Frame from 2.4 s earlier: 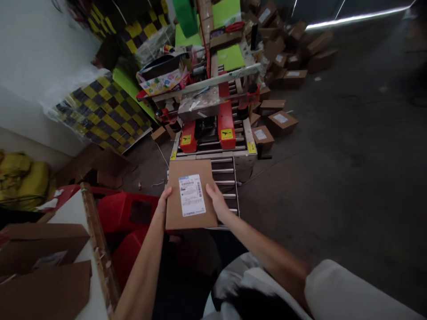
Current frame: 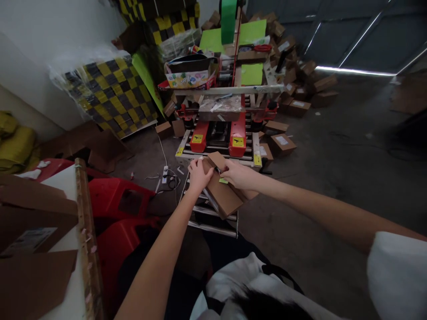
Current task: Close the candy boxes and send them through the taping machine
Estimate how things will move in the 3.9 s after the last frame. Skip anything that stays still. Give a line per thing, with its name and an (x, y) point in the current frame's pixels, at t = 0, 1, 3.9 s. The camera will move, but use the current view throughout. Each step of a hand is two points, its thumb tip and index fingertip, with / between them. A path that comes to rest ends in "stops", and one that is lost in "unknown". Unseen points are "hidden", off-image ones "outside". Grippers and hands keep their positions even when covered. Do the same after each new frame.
cardboard candy box: (33, 284) (33, 284) (203, 192)
left hand: (211, 170)/(202, 159) (205, 163)/(202, 159) (179, 214)/(178, 209)
right hand: (222, 180)/(221, 179) (216, 195)/(218, 169) (231, 179)/(230, 172)

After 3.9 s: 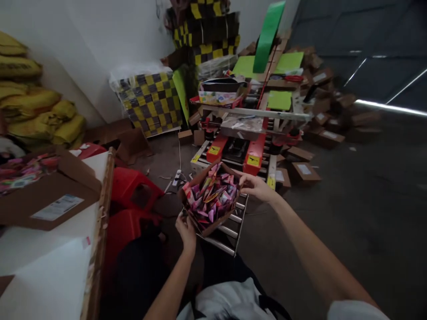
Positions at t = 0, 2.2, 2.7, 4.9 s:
cardboard candy box: (210, 198) (216, 203) (216, 202) (234, 203)
left hand: (184, 215)/(184, 211) (214, 185)/(215, 176) (210, 175)/(210, 170) (208, 196)/(220, 198)
right hand: (240, 193)/(239, 187) (225, 194)/(226, 180) (210, 199)/(218, 181) (240, 196)/(248, 181)

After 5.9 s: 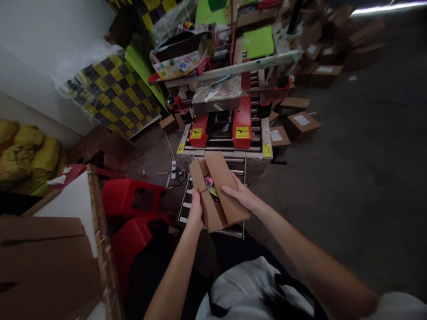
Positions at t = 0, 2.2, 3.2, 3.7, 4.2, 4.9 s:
cardboard candy box: (45, 265) outside (185, 211) (201, 173) (189, 199) (193, 208)
right hand: (224, 187)/(227, 173) outside (223, 195)/(231, 186) (226, 161)/(218, 154) (209, 187)/(198, 170) (210, 169)/(208, 170)

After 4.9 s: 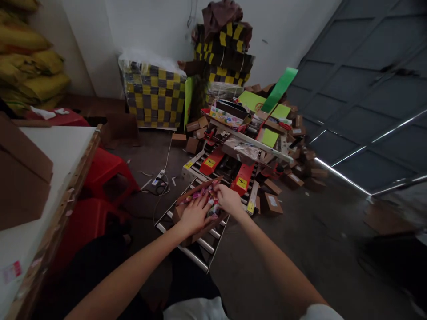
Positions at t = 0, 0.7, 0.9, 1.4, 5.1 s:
cardboard candy box: (199, 211) (200, 219) (207, 224) (207, 220) (217, 178)
left hand: (213, 215)/(213, 201) (214, 189)/(216, 189) (212, 210)/(215, 199) (211, 211)/(216, 204) unknown
right hand: (219, 191)/(215, 190) (225, 188)/(220, 188) (230, 183)/(226, 181) (207, 225)/(213, 208) unknown

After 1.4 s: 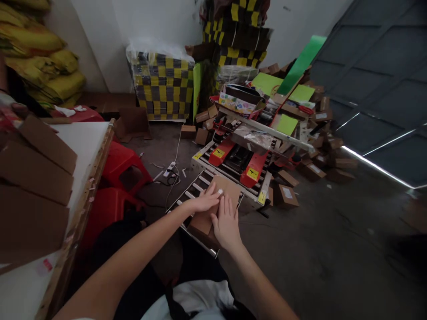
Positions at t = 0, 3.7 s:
cardboard candy box: (215, 210) (225, 168)

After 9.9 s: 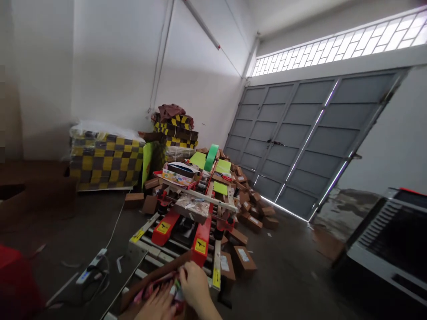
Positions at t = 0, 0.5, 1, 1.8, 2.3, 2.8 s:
cardboard candy box: (160, 293) outside outside (164, 310) (163, 276) (158, 250)
left hand: (171, 307)/(178, 291) outside/(178, 286) (155, 250)/(160, 245) (172, 285)/(172, 266) (158, 287)/(162, 272) unknown
right hand: (181, 275)/(179, 276) (181, 288)/(183, 272) (164, 307)/(176, 276) outside/(179, 288) (163, 298)/(173, 262) outside

